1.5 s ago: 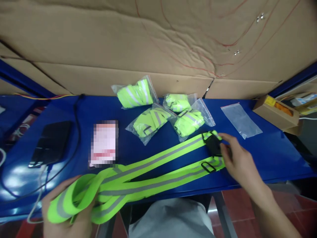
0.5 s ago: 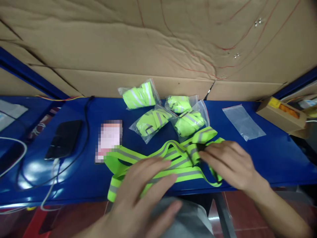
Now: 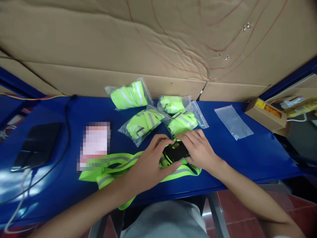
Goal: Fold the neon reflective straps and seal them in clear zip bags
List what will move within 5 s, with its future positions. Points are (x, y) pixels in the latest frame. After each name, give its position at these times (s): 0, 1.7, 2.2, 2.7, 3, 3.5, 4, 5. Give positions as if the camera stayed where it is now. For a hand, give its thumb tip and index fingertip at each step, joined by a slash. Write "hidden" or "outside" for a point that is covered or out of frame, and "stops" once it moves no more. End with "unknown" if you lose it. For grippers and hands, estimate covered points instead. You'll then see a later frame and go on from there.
neon reflective strap harness with black buckle: (149, 165) (160, 148) (162, 161) (178, 169) (179, 175) (178, 174) (185, 165) (167, 168)
right hand: (182, 149)/(177, 139) (301, 125)/(302, 135) (309, 131)/(306, 145) (236, 154)/(227, 139) (203, 173)/(184, 164) (192, 165)/(179, 147) (214, 136)/(183, 101) (167, 146)/(163, 146)

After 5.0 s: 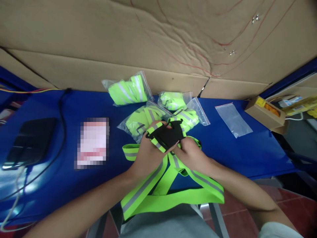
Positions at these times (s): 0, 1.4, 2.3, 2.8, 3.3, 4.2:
neon reflective strap harness with black buckle: (168, 165) (172, 165) (176, 158) (182, 162) (175, 156) (170, 151)
left hand: (179, 141)/(169, 127) (185, 147)/(183, 131) (179, 135)/(185, 135) (177, 146)/(198, 145) (181, 144)/(187, 133) (173, 133)/(184, 138)
right hand: (169, 143)/(165, 143) (178, 133)/(174, 126) (191, 144)/(181, 113) (191, 134)/(184, 120) (195, 140)/(186, 116) (192, 139)/(175, 133)

